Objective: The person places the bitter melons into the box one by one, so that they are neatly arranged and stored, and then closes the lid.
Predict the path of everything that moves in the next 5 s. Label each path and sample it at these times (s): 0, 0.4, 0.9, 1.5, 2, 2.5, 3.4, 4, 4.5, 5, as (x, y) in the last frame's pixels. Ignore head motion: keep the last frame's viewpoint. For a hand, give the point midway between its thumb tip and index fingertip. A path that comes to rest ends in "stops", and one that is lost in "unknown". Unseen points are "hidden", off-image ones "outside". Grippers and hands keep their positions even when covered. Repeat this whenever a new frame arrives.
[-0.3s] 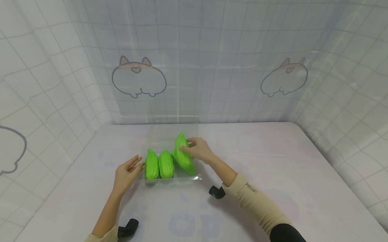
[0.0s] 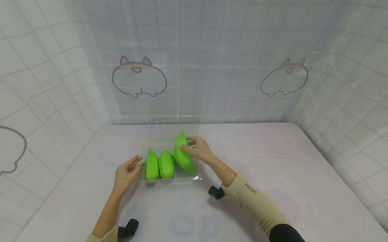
green bitter melon: (182, 148) (181, 151) (186, 153) (184, 155) (184, 153) (184, 154) (187, 156) (190, 158) stops
right hand: (178, 143) (176, 145) (182, 146) (180, 148) (179, 146) (178, 146) (179, 149) (180, 153) (184, 148) (194, 129)

